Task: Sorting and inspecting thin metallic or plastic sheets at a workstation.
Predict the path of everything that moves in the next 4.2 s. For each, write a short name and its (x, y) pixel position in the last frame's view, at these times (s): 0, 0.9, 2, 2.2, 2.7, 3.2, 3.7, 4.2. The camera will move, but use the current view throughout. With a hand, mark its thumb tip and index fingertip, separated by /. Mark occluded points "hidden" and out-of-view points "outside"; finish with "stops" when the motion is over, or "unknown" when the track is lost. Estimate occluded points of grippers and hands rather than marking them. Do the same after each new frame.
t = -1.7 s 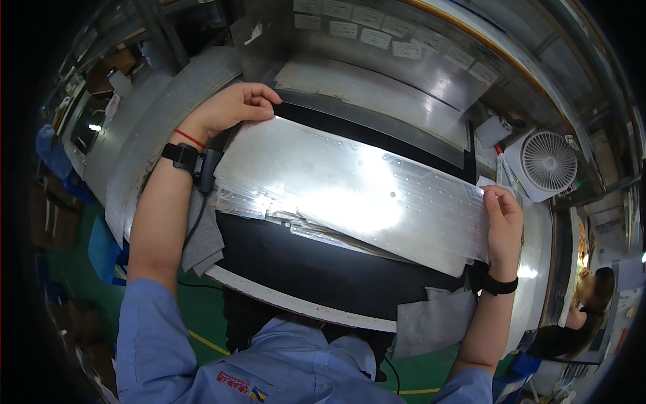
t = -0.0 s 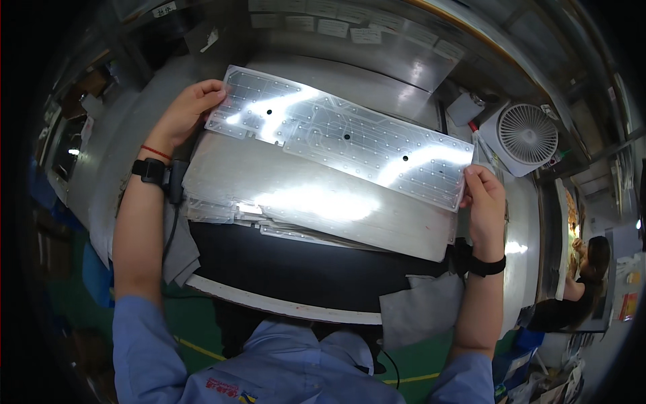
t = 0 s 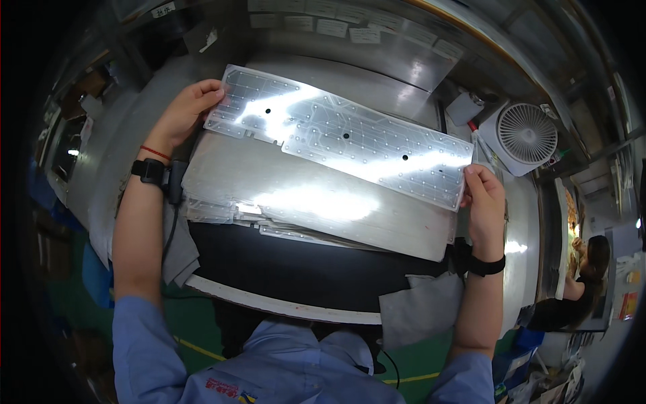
clear printed circuit membrane sheet: (342, 137) (341, 141) (341, 143) (340, 143) (339, 139) (340, 124) (347, 105) (333, 148)
left hand: (223, 89)/(230, 92) (217, 84)/(223, 85) (217, 83)/(224, 84) (217, 84)/(223, 84) (215, 83)/(222, 84) (212, 82)/(220, 81) (210, 76)/(217, 74) (223, 92)/(233, 91)
right hand: (469, 168)/(460, 170) (466, 173)/(467, 158) (459, 180)/(462, 164) (458, 180)/(462, 162) (468, 174)/(467, 159) (467, 171)/(458, 172) (474, 166)/(464, 166) (458, 178)/(463, 157)

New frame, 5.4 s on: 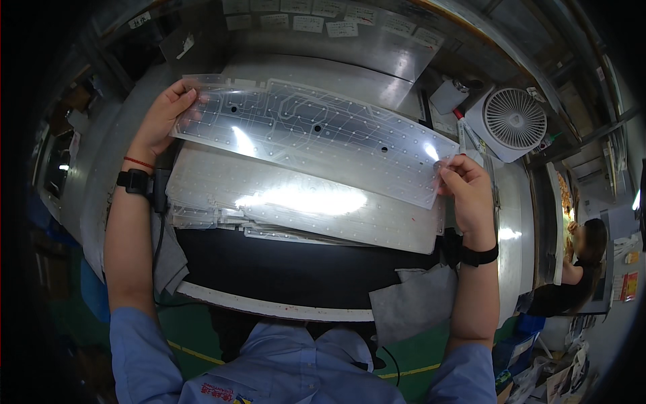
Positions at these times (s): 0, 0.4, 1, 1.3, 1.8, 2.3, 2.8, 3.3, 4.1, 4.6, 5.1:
clear printed circuit membrane sheet: (317, 134) (317, 134) (317, 136) (315, 134) (315, 134) (314, 133) (316, 133) (305, 120) (314, 109) (317, 88) (317, 88)
right hand: (443, 169)/(441, 161) (442, 169)/(448, 148) (442, 170)/(448, 150) (446, 169)/(451, 146) (446, 164)/(447, 148) (448, 163)/(444, 149) (444, 165)/(442, 149) (473, 169)/(471, 163) (464, 154)/(454, 147) (445, 163)/(441, 159) (436, 171)/(433, 161)

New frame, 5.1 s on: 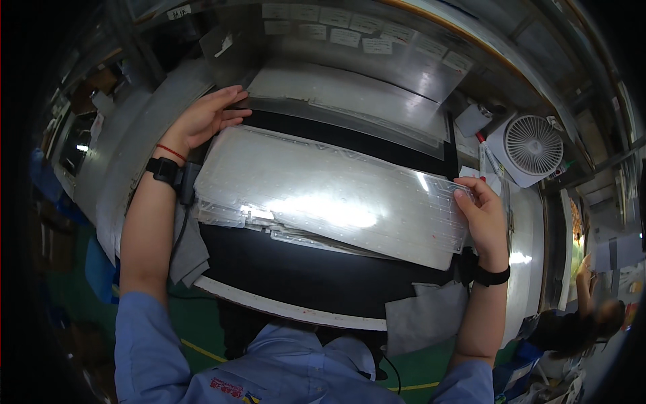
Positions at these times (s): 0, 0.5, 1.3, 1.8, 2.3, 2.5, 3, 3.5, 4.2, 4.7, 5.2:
clear printed circuit membrane sheet: (333, 190) (335, 190) (344, 164) (339, 163) (351, 136) (352, 126) (359, 113) (351, 156) (336, 185) stops
left hand: (233, 89)/(243, 89) (233, 84)/(243, 83) (241, 102)/(249, 100) (239, 102)/(247, 100) (232, 93)/(239, 92) (232, 91)/(238, 91) (225, 86)/(232, 84) (235, 89)/(246, 89) (244, 104)/(245, 104) stops
right hand: (458, 192)/(455, 182) (462, 190)/(460, 183) (468, 190)/(471, 177) (441, 227)/(434, 216) (476, 185)/(480, 168) (477, 180)/(470, 171) (479, 183)/(473, 181) (466, 191)/(470, 169) (443, 214)/(438, 198) (436, 215)/(435, 197) (436, 215)/(435, 195)

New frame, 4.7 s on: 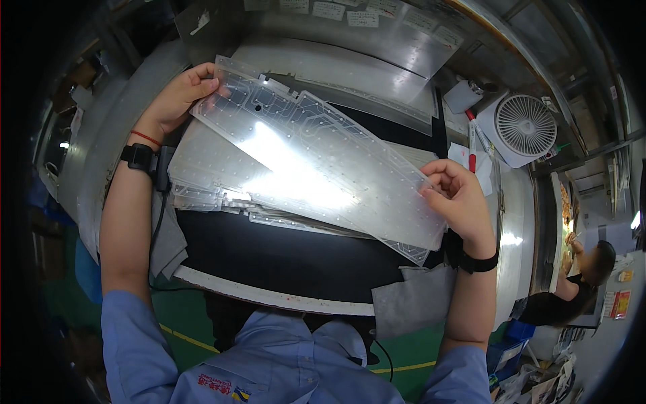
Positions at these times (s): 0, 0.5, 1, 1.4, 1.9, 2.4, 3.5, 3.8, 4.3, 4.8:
clear printed circuit membrane sheet: (317, 162) (317, 162) (317, 161) (318, 158) (335, 105) (342, 106) (330, 113) (333, 79) (335, 73) (335, 73)
left hand: (220, 81)/(223, 81) (220, 81)/(221, 82) (219, 81)/(222, 81) (218, 81)/(221, 80) (209, 71)/(217, 69) (208, 68)/(220, 66) (213, 70)/(224, 69) (201, 59)/(214, 56) (212, 78)/(220, 75) (210, 64)/(218, 57)
right hand: (424, 194)/(423, 174) (424, 193)/(423, 173) (427, 191)/(424, 170) (431, 178)/(426, 165) (469, 157)/(457, 153) (465, 157)/(458, 159) (478, 157)/(472, 149) (482, 154)/(470, 172) (437, 186)/(442, 181) (443, 182)/(440, 178)

